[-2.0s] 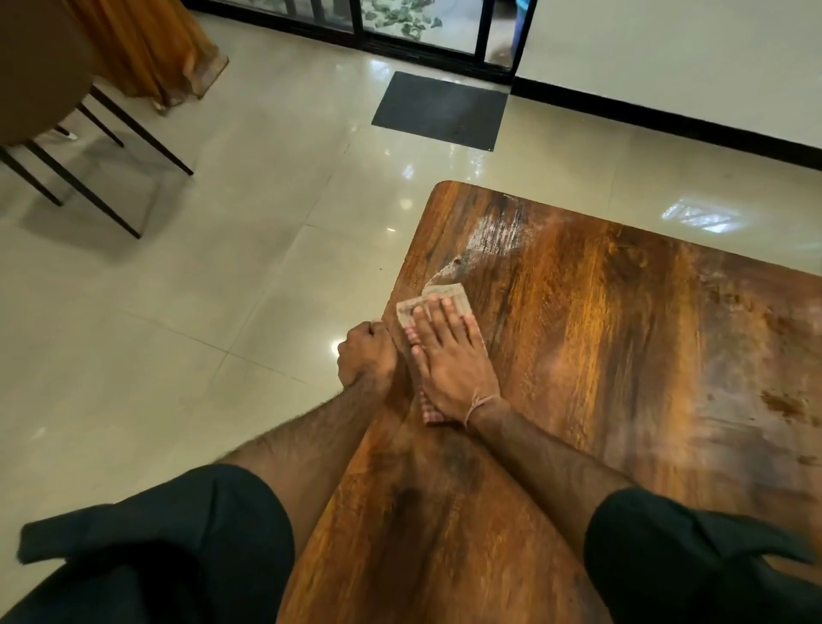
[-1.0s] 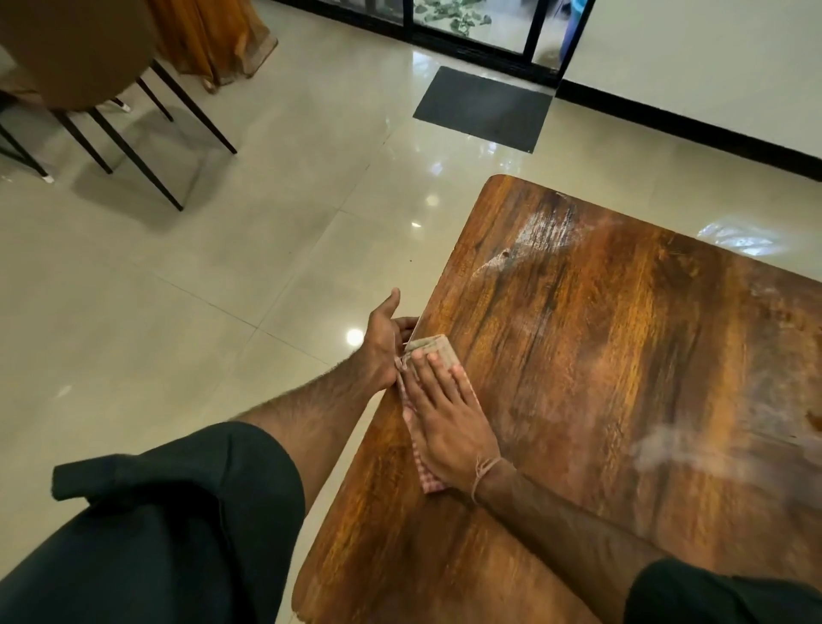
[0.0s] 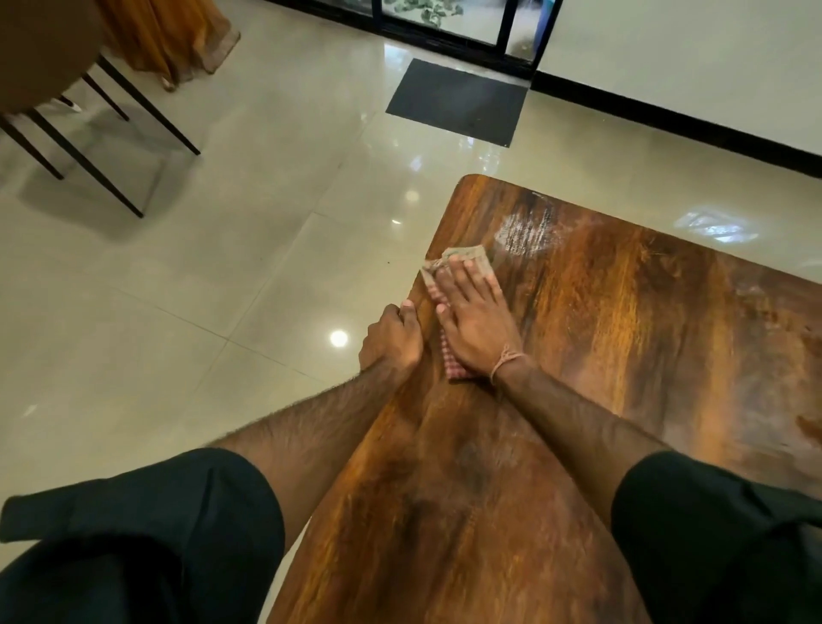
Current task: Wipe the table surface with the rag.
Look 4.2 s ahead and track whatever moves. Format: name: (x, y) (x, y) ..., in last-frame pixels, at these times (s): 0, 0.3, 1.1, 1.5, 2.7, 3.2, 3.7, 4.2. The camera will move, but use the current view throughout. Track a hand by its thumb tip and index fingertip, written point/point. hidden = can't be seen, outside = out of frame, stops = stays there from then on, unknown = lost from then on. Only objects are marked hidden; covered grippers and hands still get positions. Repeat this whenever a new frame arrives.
red checked rag: (464, 306) (508, 256) (521, 261) (532, 242) (464, 247) (477, 237) (470, 384) (435, 500)
left hand: (405, 297)/(402, 317) (415, 284)/(406, 301) (421, 278)/(408, 306) (423, 279)/(406, 306) (419, 281)/(409, 308) (410, 282)/(409, 305) (405, 277)/(403, 304) (421, 295)/(398, 297)
right hand: (443, 299)/(447, 262) (488, 249)/(495, 215) (502, 255)/(507, 220) (509, 230)/(529, 198) (445, 246)/(449, 209) (452, 232)/(462, 197) (454, 396)/(448, 350) (409, 514)/(403, 458)

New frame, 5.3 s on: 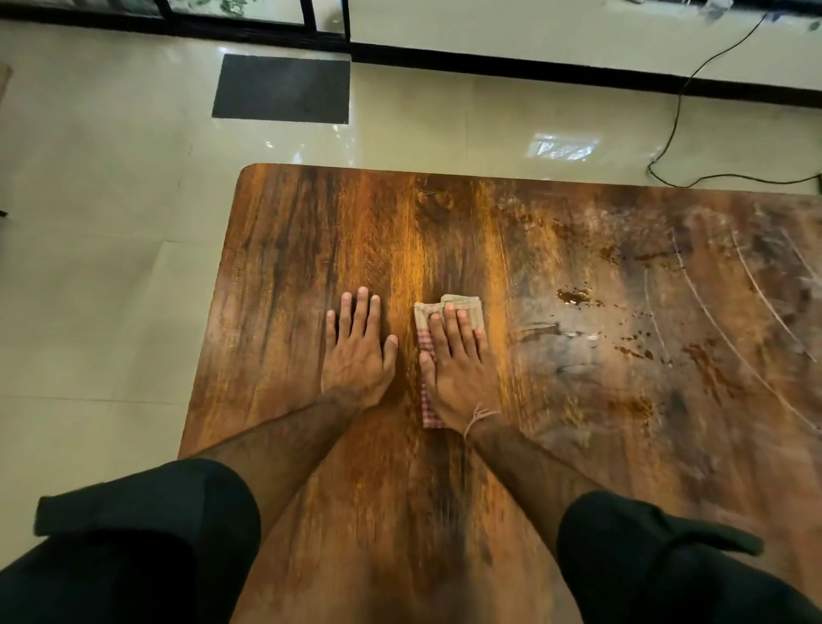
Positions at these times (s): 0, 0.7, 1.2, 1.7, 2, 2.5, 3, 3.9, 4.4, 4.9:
red checked rag: (448, 355) (512, 343) (541, 321) (567, 329) (564, 339) (629, 360) (618, 375) (552, 298) (518, 227) (517, 225)
left hand: (390, 335)/(372, 294) (446, 329)/(414, 287) (455, 322)/(430, 281) (463, 316)/(430, 276) (462, 316)/(429, 277) (462, 316)/(428, 278) (465, 316)/(430, 276) (494, 300)/(471, 259) (495, 249)/(477, 214) (495, 242)/(479, 208)
right hand: (429, 354)/(440, 316) (494, 348)/(496, 309) (529, 331)/(527, 308) (551, 330)/(549, 291) (544, 333)/(558, 296) (612, 351)/(624, 315) (605, 373)/(605, 332) (538, 291)/(540, 256) (503, 222)/(509, 191) (503, 218)/(506, 188)

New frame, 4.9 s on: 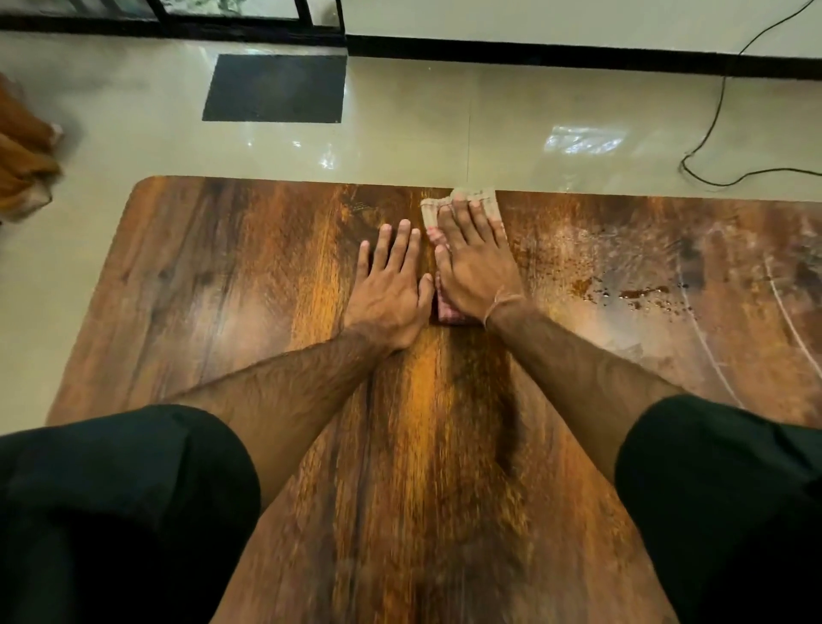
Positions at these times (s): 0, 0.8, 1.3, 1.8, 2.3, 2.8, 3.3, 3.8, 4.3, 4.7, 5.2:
red checked rag: (464, 251) (500, 245) (522, 254) (542, 272) (571, 289) (606, 365) (629, 434) (662, 516) (689, 600) outside outside
left hand: (428, 275)/(413, 229) (429, 273)/(412, 227) (428, 274)/(413, 228) (437, 270)/(420, 225) (478, 272)/(449, 228) (527, 313)/(495, 266) (555, 387)/(514, 334) (559, 405)/(519, 351) (552, 510)/(514, 442) (515, 558)/(500, 491) (512, 582)/(490, 511)
right hand: (442, 243)/(450, 204) (475, 233)/(491, 195) (496, 246)/(511, 207) (518, 264)/(532, 223) (546, 282)/(556, 239) (584, 363)/(587, 313) (612, 440)/(602, 384) (639, 518)/(632, 453) (658, 602)/(659, 530) outside outside

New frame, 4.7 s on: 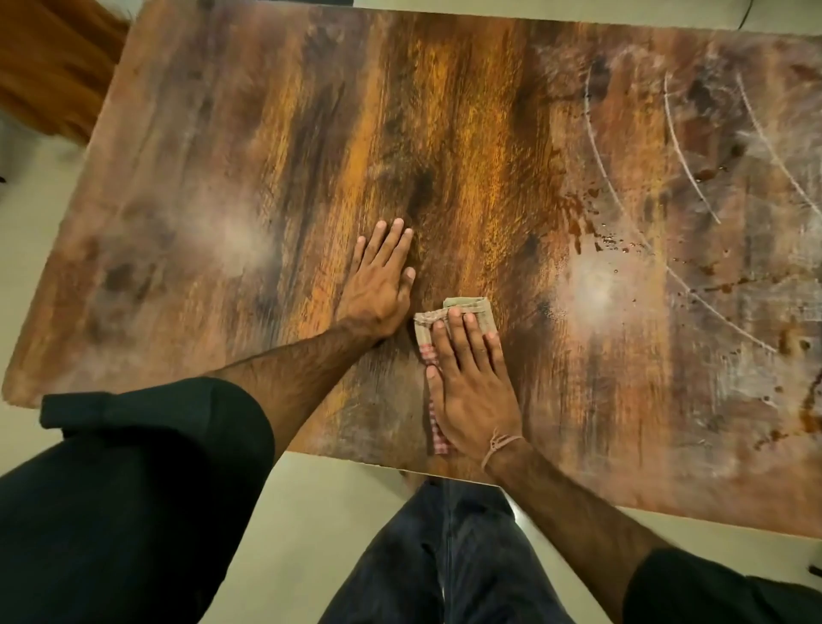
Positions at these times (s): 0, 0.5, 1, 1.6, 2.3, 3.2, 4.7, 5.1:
red checked rag: (459, 368) (450, 368) (538, 380) (587, 418) (711, 408) (723, 434) (781, 420) (778, 439)
left hand: (406, 267)/(404, 228) (401, 281)/(395, 241) (430, 295)/(405, 250) (480, 320)/(454, 271) (565, 351)/(534, 302) (573, 352)/(539, 301) (630, 374)/(591, 319) (747, 357)/(711, 334)
right hand: (438, 370)/(448, 323) (427, 361)/(449, 319) (513, 368)/(541, 330) (563, 416)/(579, 368) (686, 393)/(708, 349) (706, 439)/(695, 385) (761, 405)/(770, 356) (754, 427)/(761, 378)

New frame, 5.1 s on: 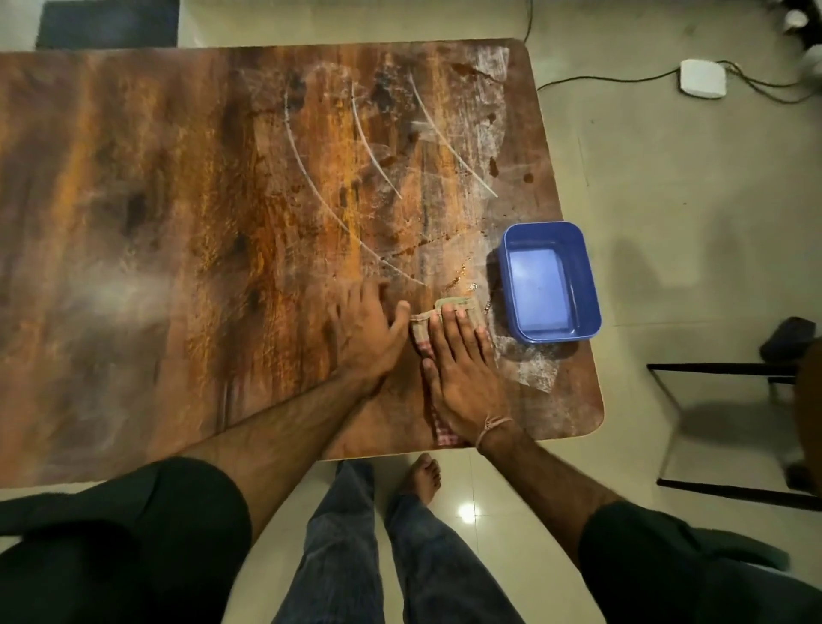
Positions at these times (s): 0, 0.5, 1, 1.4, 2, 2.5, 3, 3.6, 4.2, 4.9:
red checked rag: (452, 365) (454, 380) (467, 379) (469, 373) (503, 380) (546, 377) (534, 387) (534, 369) (535, 322) (510, 284)
blue plastic container: (548, 282) (554, 276) (422, 299) (367, 335) (351, 358) stops
left hand: (401, 302)/(388, 289) (514, 285)/(509, 295) (383, 307)/(374, 329) (323, 339)/(331, 335) (344, 340)/(319, 323) (471, 342)/(438, 307) (471, 349)/(438, 309) (469, 348)/(437, 308) stops
right hand: (428, 360)/(438, 318) (440, 373)/(442, 352) (448, 365)/(454, 326) (450, 362)/(464, 321) (481, 382)/(483, 338) (530, 388)/(522, 344) (514, 396)/(508, 349) (517, 381)/(505, 337) (521, 328)/(507, 289) (493, 289)/(483, 250)

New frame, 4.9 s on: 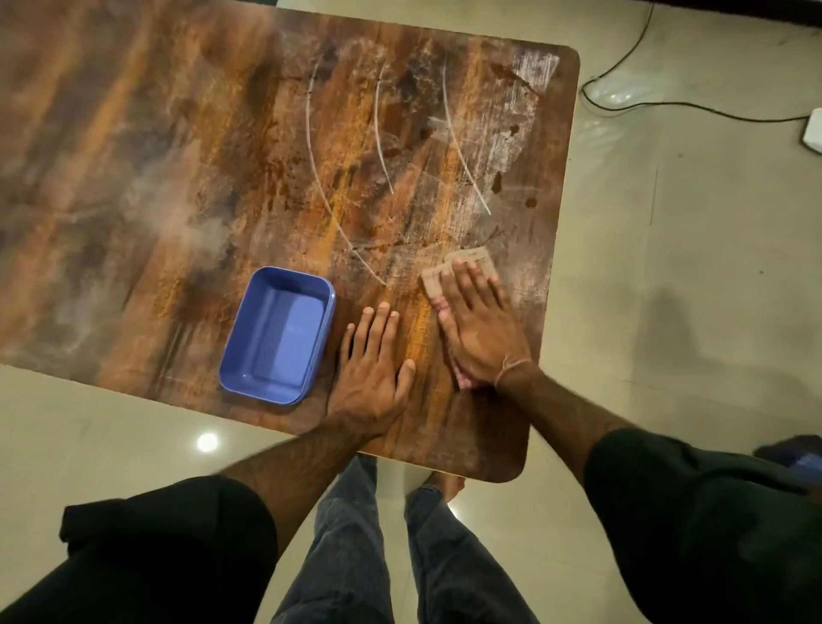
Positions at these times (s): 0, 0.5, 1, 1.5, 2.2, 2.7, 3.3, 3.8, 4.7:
red checked rag: (467, 311) (490, 272) (524, 236) (477, 339) (490, 219) (442, 270) (486, 194) (523, 167) (507, 211)
left hand: (409, 358)/(391, 311) (407, 328)/(392, 279) (413, 297)/(389, 253) (415, 296)/(385, 252) (392, 282)/(352, 247) (383, 286)/(348, 252) (385, 286)/(347, 254) (387, 279)/(350, 248) (450, 250)/(405, 235)
right hand: (447, 311)/(452, 269) (470, 265)/(481, 227) (505, 223)/(538, 194) (459, 344)/(454, 303) (469, 219)/(464, 186) (425, 278)/(411, 245) (465, 190)/(468, 157) (503, 168)/(498, 136) (489, 216)/(472, 187)

